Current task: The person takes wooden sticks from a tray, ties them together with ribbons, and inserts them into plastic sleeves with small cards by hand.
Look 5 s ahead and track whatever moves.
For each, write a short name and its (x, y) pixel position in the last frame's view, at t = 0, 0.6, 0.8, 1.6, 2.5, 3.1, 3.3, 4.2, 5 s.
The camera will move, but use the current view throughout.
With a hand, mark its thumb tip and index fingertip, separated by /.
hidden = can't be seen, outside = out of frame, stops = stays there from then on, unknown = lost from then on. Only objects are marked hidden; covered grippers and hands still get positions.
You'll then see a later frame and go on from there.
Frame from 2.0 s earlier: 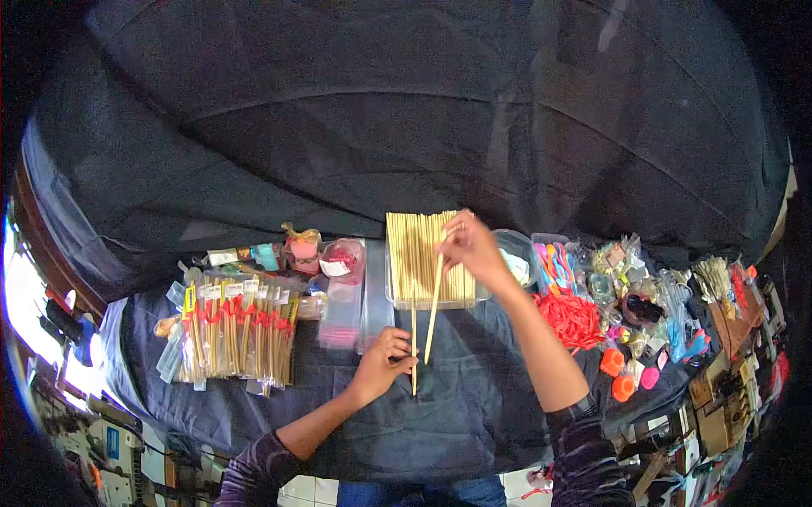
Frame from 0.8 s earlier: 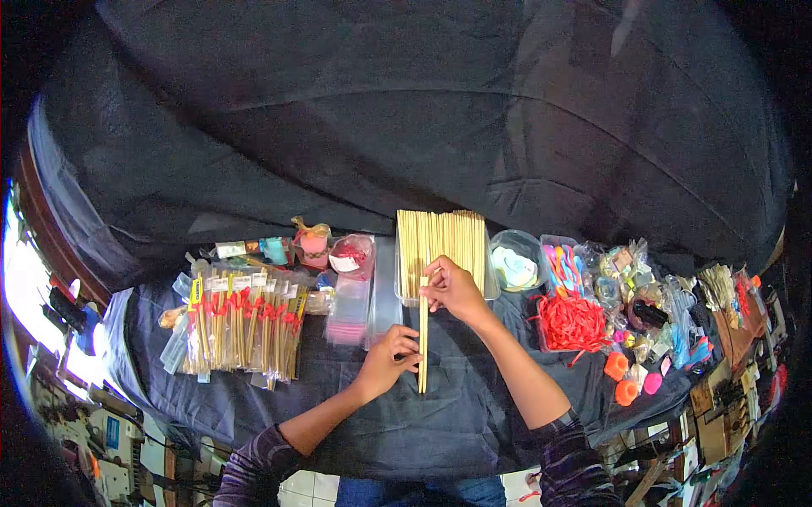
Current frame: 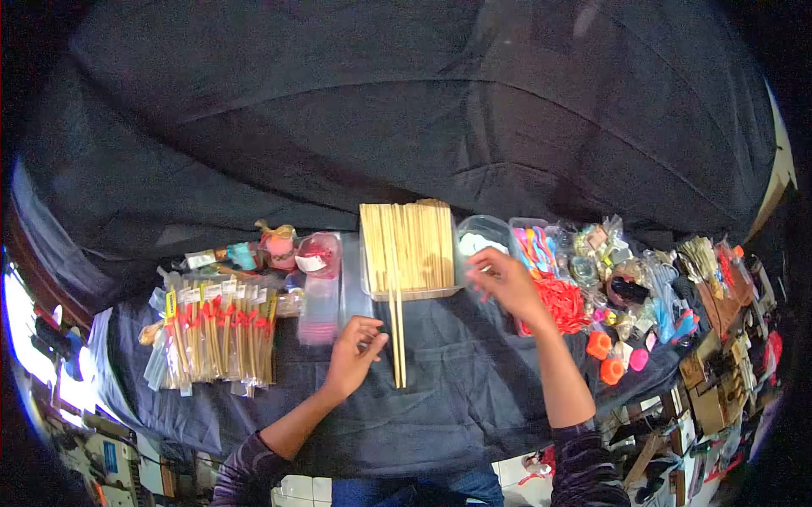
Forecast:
red ribbon: hidden hidden (550, 306) (408, 341) (447, 306) (426, 338) (424, 337) (400, 330) (406, 336)
right hand: (471, 275)/(471, 264) (548, 303)/(553, 300) (552, 304)/(556, 301) (398, 338)/(399, 339) (448, 310)/(455, 313) (402, 326)/(403, 333) (399, 327)/(402, 334) (397, 328)/(404, 335) (406, 332)/(403, 335)

